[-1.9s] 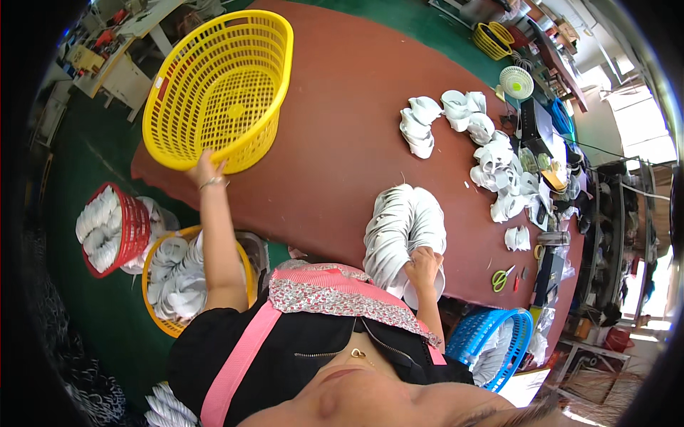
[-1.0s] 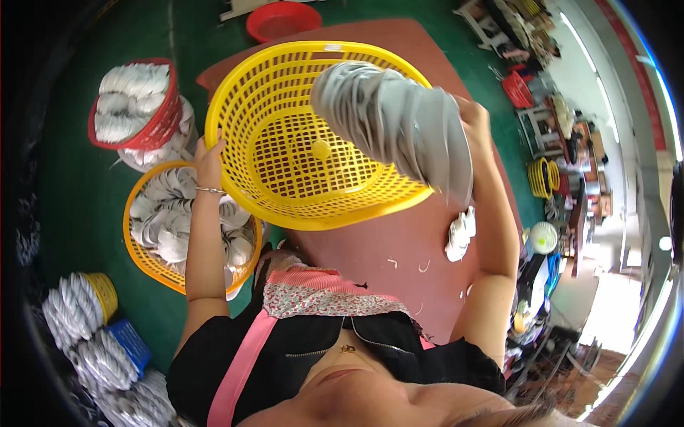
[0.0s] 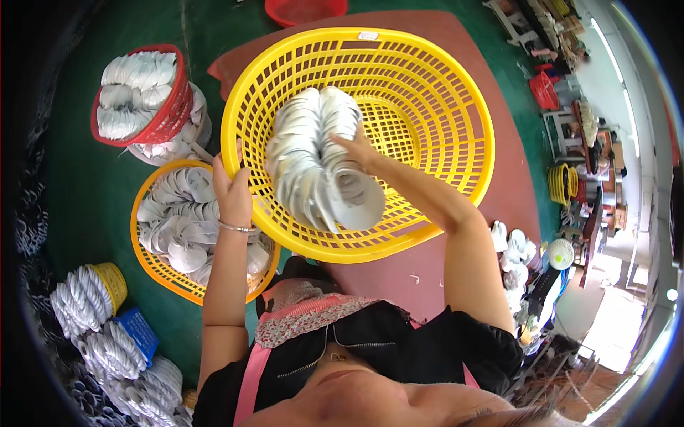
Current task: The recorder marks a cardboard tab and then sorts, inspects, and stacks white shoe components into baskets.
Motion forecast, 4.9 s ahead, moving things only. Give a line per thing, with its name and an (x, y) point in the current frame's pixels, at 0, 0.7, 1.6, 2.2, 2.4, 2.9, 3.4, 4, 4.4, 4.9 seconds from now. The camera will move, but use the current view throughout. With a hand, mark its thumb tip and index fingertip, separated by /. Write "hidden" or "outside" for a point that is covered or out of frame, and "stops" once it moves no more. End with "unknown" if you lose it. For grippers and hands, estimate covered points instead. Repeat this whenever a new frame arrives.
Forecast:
yellow plastic basket: (360, 142) (381, 138) (399, 174) (456, 266) stops
large bundle of white shoe uppers: (321, 158) (328, 161) (353, 166) stops
stack of white shoe uppers: (487, 336) (487, 336) (487, 336) (470, 345) (470, 361) (498, 389) (505, 394) (509, 396) (488, 356) (488, 364)
stack of white shoe uppers: (475, 358) (475, 358) (475, 358) (475, 358) (475, 358) (475, 358) (475, 358) (475, 358) (475, 358) (462, 351)
left hand: (245, 168)/(237, 145) (303, 167)/(324, 129) (456, 137)/(468, 119) (440, 340)/(437, 330) (444, 351)/(445, 337) (473, 363)/(481, 350) (471, 375)/(483, 363) (469, 377)/(485, 362) (440, 335)/(457, 334) (443, 340)/(453, 336)
right hand: (328, 139)/(361, 119) (367, 160)/(373, 140) (431, 341)/(431, 339) (459, 333)/(456, 327) (455, 354)/(455, 345) (474, 379)/(478, 369) (475, 375)/(474, 368) (482, 371)/(474, 364) (482, 349)/(485, 352) (467, 343)/(457, 347)

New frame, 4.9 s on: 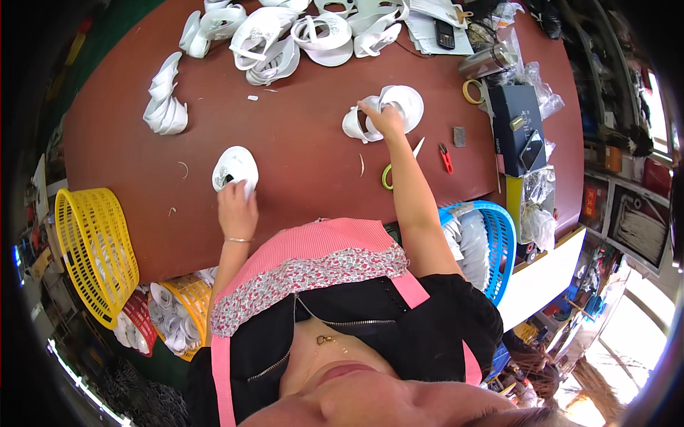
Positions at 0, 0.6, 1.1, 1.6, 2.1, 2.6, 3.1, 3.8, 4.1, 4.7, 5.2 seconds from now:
green-handled scissors: (400, 168) (400, 168) (400, 168) (400, 168) (404, 164) (404, 160) (323, 173) (367, 134) (400, 146) (396, 154) (396, 154)
stack of white shoe uppers: (235, 171) (225, 210) (225, 210) (225, 210) (225, 210) (225, 210) (225, 210) (225, 210) (228, 184) (173, 195) (153, 219)
stack of white shoe uppers: (385, 113) (320, 145) (301, 144) (278, 148) (247, 144) (229, 129) (213, 132) (197, 162) hidden hidden hidden
left hand: (250, 193)/(244, 177) (297, 173)/(294, 170) (291, 180)/(273, 162) (263, 194)/(250, 161) (245, 204)/(223, 160) (190, 178)/(210, 148) (194, 179)/(194, 149) (209, 192)/(193, 173) (249, 207)/(236, 197) (201, 214)/(187, 204) (173, 240)/(170, 236)
right hand: (358, 105)/(381, 114) (317, 153)/(316, 143) (301, 149)/(298, 136) (299, 161)/(297, 144) (400, 166)/(418, 170) (396, 166)/(392, 165) (335, 181)/(342, 157) (372, 142)/(385, 133) (398, 156)/(410, 146) (296, 136)/(297, 124) (259, 65)/(273, 42)

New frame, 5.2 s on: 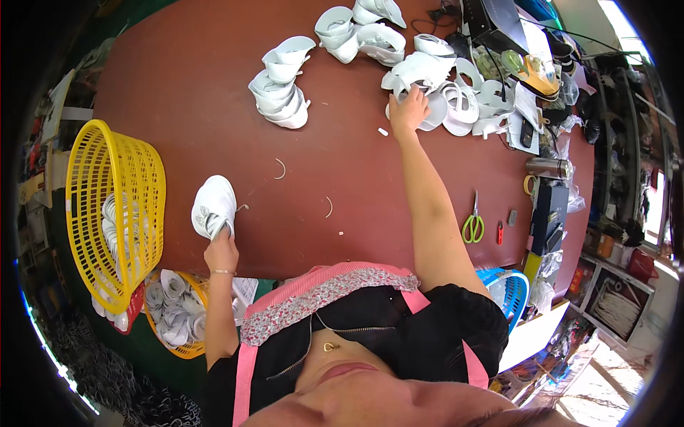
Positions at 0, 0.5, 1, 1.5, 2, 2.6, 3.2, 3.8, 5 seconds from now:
white shoe upper: (401, 107) (322, 188) (304, 196) (312, 184) (323, 213) (331, 218) (304, 222) (309, 224) hidden
stack of white shoe uppers: (425, 110) (425, 110) (403, 134) (370, 186) (372, 211) (383, 224) (370, 229) (363, 223) (330, 206)
left hand: (232, 238)/(227, 231) (329, 210)/(332, 198) (324, 223)/(314, 198) (317, 211)/(301, 188) (334, 242)/(305, 216) (327, 258)/(318, 237) (311, 252)/(292, 238) (304, 248)/(285, 227) (287, 221)/(274, 199)
right hand: (391, 99)/(414, 87) (330, 200)/(327, 173) (377, 124)/(390, 129) (366, 201)/(363, 180) (346, 241)/(346, 201) (356, 247)/(358, 222) (339, 247)/(344, 223) (332, 249)/(337, 221) (349, 215)/(346, 216)

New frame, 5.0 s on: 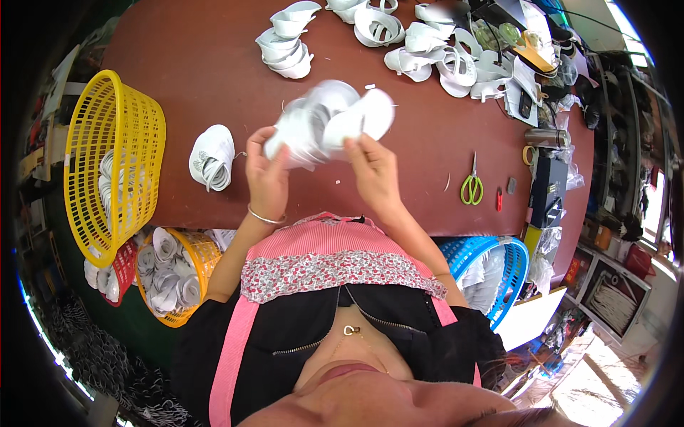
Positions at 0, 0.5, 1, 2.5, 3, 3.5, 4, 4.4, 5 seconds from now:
stack of white shoe uppers: (213, 157) (213, 157) (205, 160) (324, 158) (314, 160) stops
stack of white shoe uppers: (329, 123) (341, 135) (355, 153) hidden hidden hidden hidden hidden hidden
left hand: (285, 147)/(274, 127) (297, 148)/(298, 140) (235, 183)/(221, 174) (278, 145)/(288, 149) (283, 168)/(272, 149) (281, 165)/(294, 146) (279, 168)/(280, 138) (285, 165)/(296, 145) (310, 156)/(327, 144)
right hand: (348, 141)/(345, 145) (309, 168)/(317, 150) (327, 164)/(338, 155) (318, 150)/(328, 161) (336, 145)/(327, 154) (333, 149)/(334, 167) (333, 151)/(334, 168) (334, 151)/(333, 168) (328, 164)/(332, 178)

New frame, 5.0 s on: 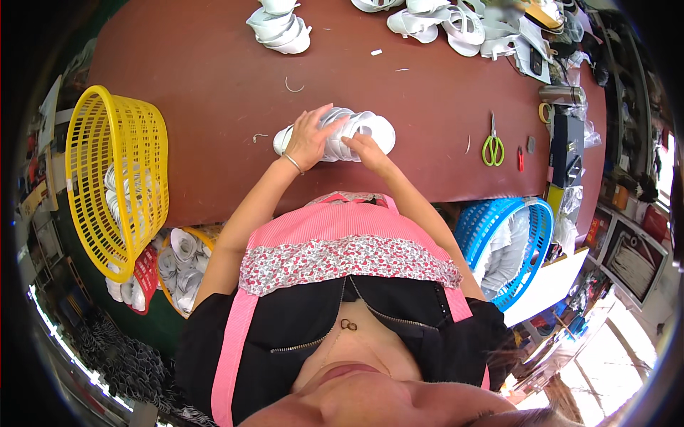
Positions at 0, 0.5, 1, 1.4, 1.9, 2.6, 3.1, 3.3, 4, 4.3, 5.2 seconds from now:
stack of white shoe uppers: (336, 136) (337, 133) (303, 120) (297, 115) stops
stack of white shoe uppers: (279, 26) (279, 26) (279, 26) (279, 26) (284, 21) (371, 48) (490, 128) (492, 131) (483, 133) (482, 134) (490, 136)
left hand: (324, 130)/(341, 116) (289, 120)/(284, 112) (258, 121)/(254, 120) (286, 87)/(285, 82) (301, 51)/(303, 52) (359, 86)/(331, 61) (464, 154)/(453, 121) (460, 142)/(455, 114) (454, 150)/(448, 122) (447, 153)/(443, 125) (464, 173)/(459, 131)
right hand: (344, 136)/(349, 151) (335, 148)/(350, 147) (299, 137)/(311, 132) (327, 60)/(336, 61) (275, 25)/(281, 14) (380, 54)/(375, 38) (484, 137)/(487, 117) (499, 151)/(499, 130) (494, 162)/(487, 142) (481, 168)/(484, 146) (492, 162)/(484, 145)

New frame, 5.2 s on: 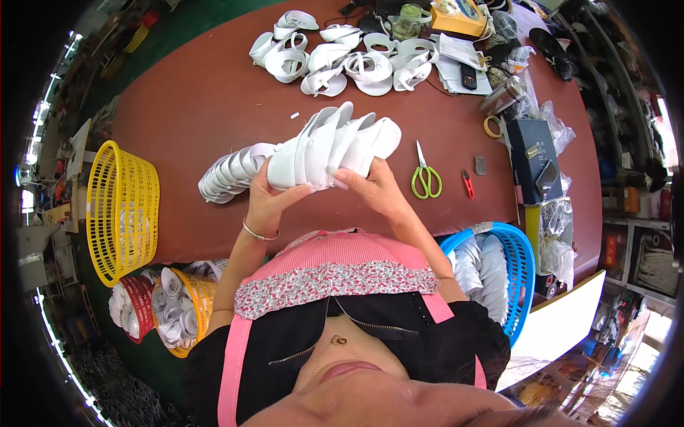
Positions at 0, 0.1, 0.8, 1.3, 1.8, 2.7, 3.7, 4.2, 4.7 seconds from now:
green-handled scissors: (425, 175) (425, 175) (425, 175) (425, 175) (425, 176) (368, 167) (426, 153) hidden hidden
stack of white shoe uppers: (332, 148) (338, 148) (343, 148) (339, 142) (330, 120) (334, 140) (325, 150) (324, 139) (331, 133)
white shoe upper: (370, 70) (370, 70) (370, 70) (370, 70) (370, 70) (370, 70) (370, 70) (370, 76) (322, 94)
left hand: (304, 189)/(294, 153) (315, 191)/(304, 154) (311, 171)/(315, 155) (329, 163)/(325, 144) (324, 150)/(318, 130) (330, 168)/(335, 154) (287, 145)/(305, 150) (299, 133)/(297, 127) (322, 127)/(315, 118)
right hand: (337, 173)/(335, 160) (335, 172)/(336, 161) (346, 169)/(342, 152) (351, 136)/(334, 146) (429, 189)/(439, 183) (367, 176)/(378, 164) (374, 105)/(378, 90) (362, 99)/(370, 88) (362, 83)/(369, 78)

